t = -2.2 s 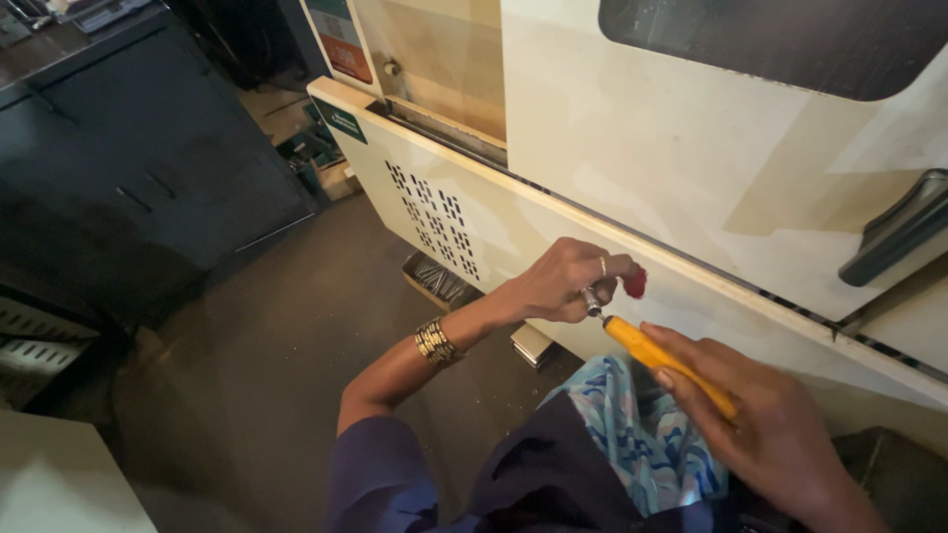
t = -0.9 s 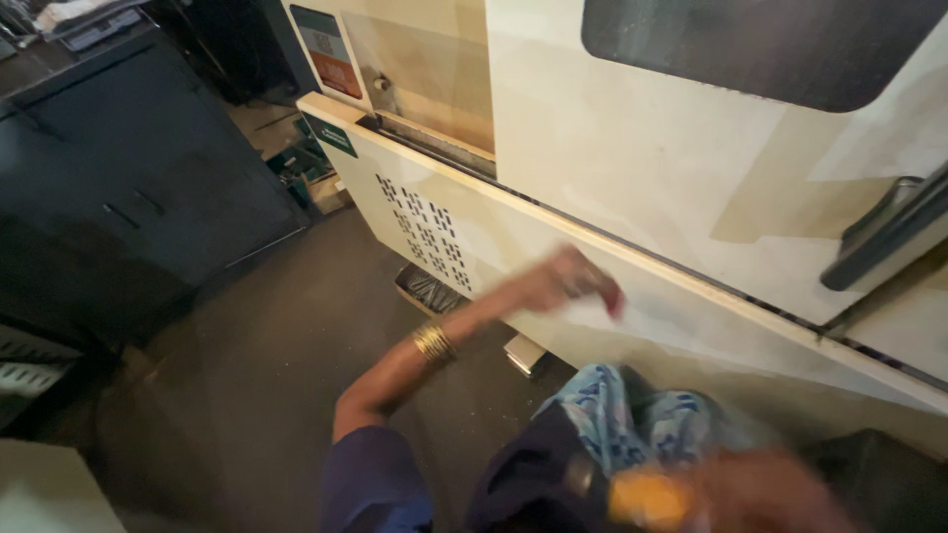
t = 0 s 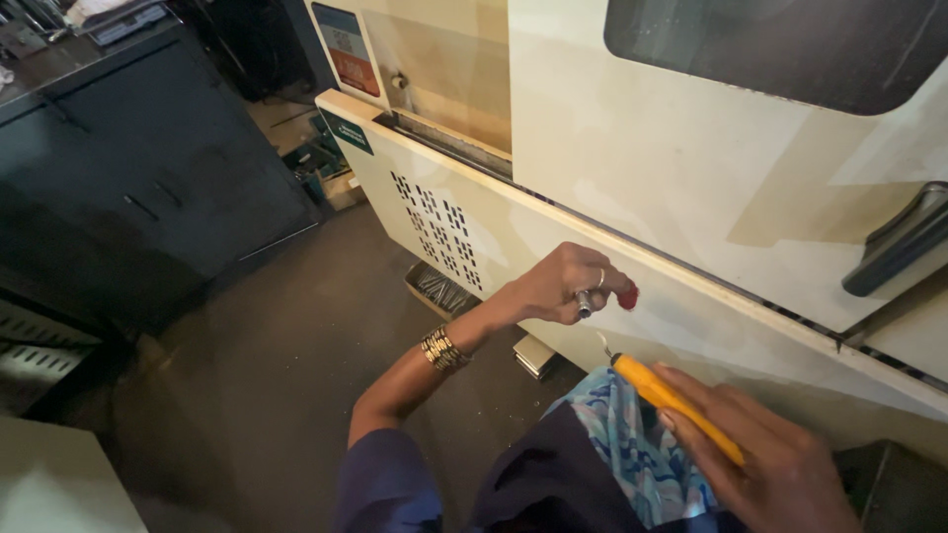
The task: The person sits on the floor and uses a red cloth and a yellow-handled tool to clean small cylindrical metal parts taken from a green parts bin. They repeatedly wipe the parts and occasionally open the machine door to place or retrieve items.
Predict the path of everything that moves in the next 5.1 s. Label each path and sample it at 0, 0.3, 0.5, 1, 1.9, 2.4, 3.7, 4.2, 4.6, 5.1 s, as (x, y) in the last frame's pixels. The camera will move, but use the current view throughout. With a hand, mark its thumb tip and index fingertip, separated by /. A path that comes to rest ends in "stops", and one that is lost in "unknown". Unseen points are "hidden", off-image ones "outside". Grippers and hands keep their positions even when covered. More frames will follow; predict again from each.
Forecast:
yellow-handled deburring tool: (671, 403) (671, 398) (671, 397) (687, 412) (700, 352) (708, 350) (722, 412) (716, 365) (698, 365) (680, 364)
small steel tube: (582, 302) (585, 291) (587, 296) (610, 293) (620, 298) (619, 301) (599, 293) (599, 298) (602, 308) (608, 309)
left hand: (591, 295)/(626, 296) (604, 282)/(632, 288) (607, 287)/(635, 286) (637, 291)/(642, 264) (628, 304)/(668, 268) (624, 306)/(660, 278) (602, 289)/(647, 262) (607, 299)/(644, 275) (604, 303)/(636, 280) (623, 305)/(644, 279)
right hand: (671, 433)/(669, 369) (666, 420)/(664, 357) (666, 414)/(662, 354) (680, 433)/(683, 369) (731, 408)/(718, 348) (759, 411)/(712, 344) (714, 431)/(701, 405) (713, 396)/(705, 337) (716, 414)/(705, 351) (697, 416)/(688, 349)

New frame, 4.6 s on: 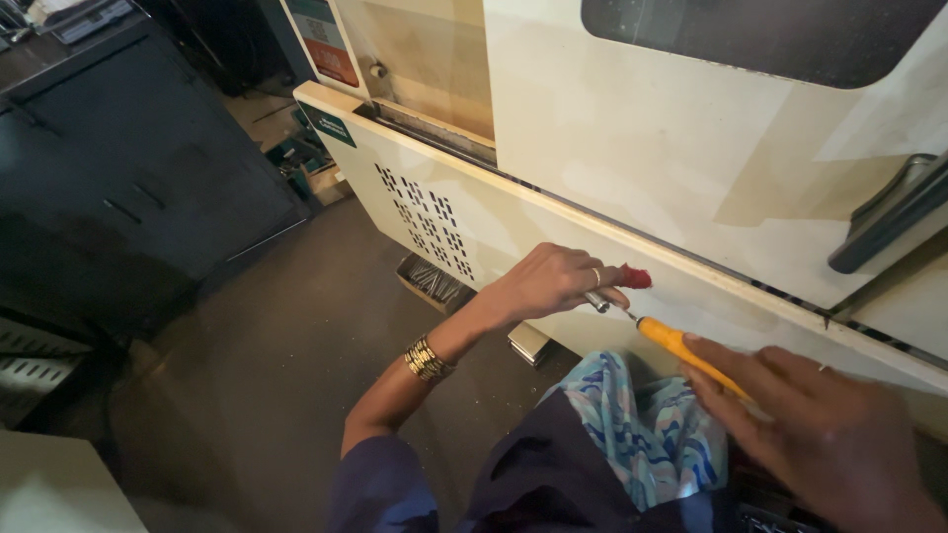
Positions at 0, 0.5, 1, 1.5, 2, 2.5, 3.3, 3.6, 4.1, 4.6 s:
yellow-handled deburring tool: (690, 354) (673, 353) (649, 350) (722, 383) (734, 349) (734, 358) outside outside outside outside
small steel tube: (594, 299) (600, 300) (597, 300) (589, 296) (602, 284) (602, 281) outside outside outside outside
left hand: (596, 293)/(628, 270) (615, 296)/(635, 269) (616, 298)/(643, 261) (608, 292)/(623, 268) (614, 290)/(639, 260) (618, 289)/(637, 262) outside outside outside outside
right hand: (709, 402)/(697, 339) (690, 404)/(680, 338) (673, 407)/(665, 347) (715, 396)/(702, 362) (720, 368)/(730, 327) (727, 368)/(737, 334) outside outside outside outside

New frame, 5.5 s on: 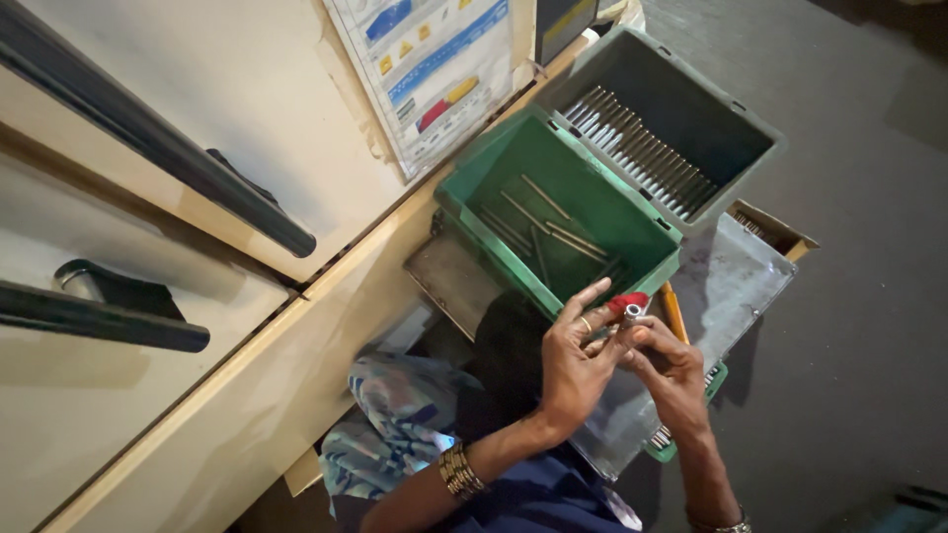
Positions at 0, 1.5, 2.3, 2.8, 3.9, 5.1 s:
yellow-handled deburring tool: (673, 311) (673, 311) (673, 311) (673, 311) (750, 282) (640, 372)
small steel tube: (630, 317) (623, 338) (619, 338) (612, 327) (612, 333) (549, 321)
left hand: (633, 331)/(628, 299) (633, 344)/(619, 321) (629, 341)/(611, 322) (625, 333)/(609, 313) (610, 336)/(610, 318) (579, 323)/(578, 312)
right hand: (624, 354)/(619, 340) (608, 343)/(605, 320) (605, 348)/(600, 337) (607, 353)/(606, 333) (750, 290)/(746, 266) (603, 370)/(608, 324)

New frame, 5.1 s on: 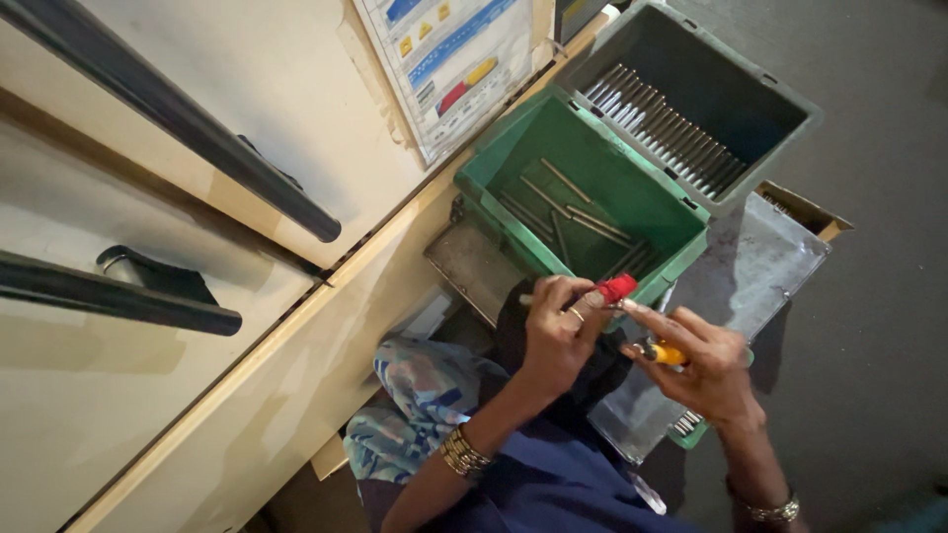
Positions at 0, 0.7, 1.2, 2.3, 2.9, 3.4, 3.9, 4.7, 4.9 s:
yellow-handled deburring tool: (671, 354) (752, 344) hidden (648, 322) (692, 324) (679, 341) (653, 323) (786, 248) (769, 242)
small steel tube: (575, 303) (580, 315) (584, 325) (584, 316) (579, 316) (575, 320) (556, 315) (528, 301) (592, 351)
left hand: (605, 305)/(605, 294) (620, 363)/(623, 349) (600, 341)/(588, 318) (590, 334)/(581, 304) (584, 334)/(578, 305) (576, 331)/(575, 310) (562, 330)/(554, 314) (543, 302)/(546, 286) (607, 358)/(618, 336)
right hand: (630, 352)/(636, 306) (829, 338)/(717, 321) (700, 338)/(705, 315) (671, 366)/(615, 313) (683, 350)/(621, 311) (665, 364)/(609, 314) (678, 359)/(602, 306) (775, 261)/(778, 223) (761, 245)/(769, 239)

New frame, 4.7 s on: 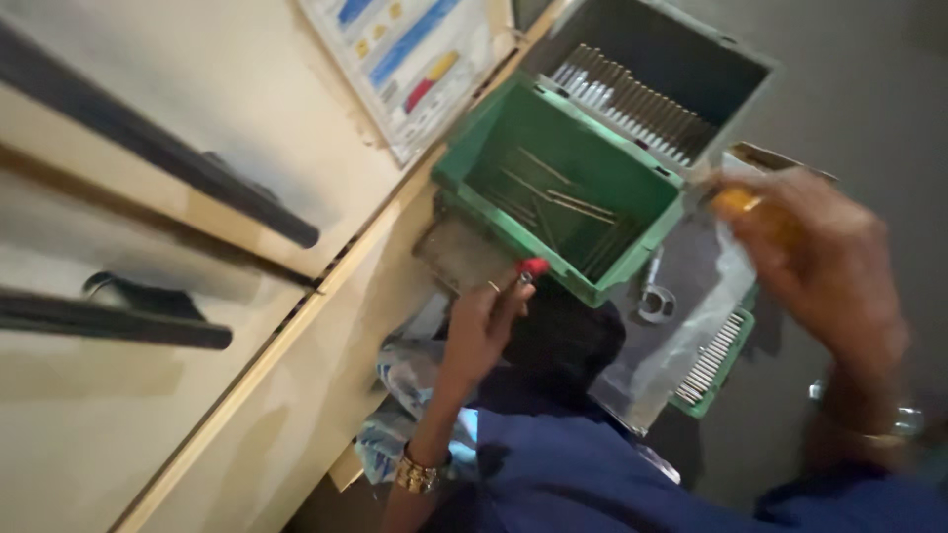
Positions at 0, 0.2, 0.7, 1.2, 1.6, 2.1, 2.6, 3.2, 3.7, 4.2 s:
yellow-handled deburring tool: (755, 215) (751, 215) (678, 265) (678, 265) (678, 265) (678, 265) (678, 265) hidden hidden hidden
small steel tube: (517, 292) (585, 336) (544, 302) (527, 324) (738, 250) (724, 249) hidden hidden hidden hidden
cream sliding machine door with window: (96, 378) (96, 378) (96, 378) (96, 378) outside (47, 408) outside outside outside outside
left hand: (532, 291)/(533, 275) (600, 341)/(609, 319) (562, 308)/(548, 266) (532, 332)/(517, 293) (76, 254)/outside (36, 247)/outside outside outside outside outside
right hand: (747, 229)/(747, 192) (743, 219)/(751, 212) (635, 303)/(635, 278) (543, 340)/(550, 303) (728, 256)/(741, 243) (710, 248)/(724, 242) (720, 217)/(733, 207) (347, 365)/(340, 358) (178, 464)/(172, 460) (152, 425)/(146, 415)

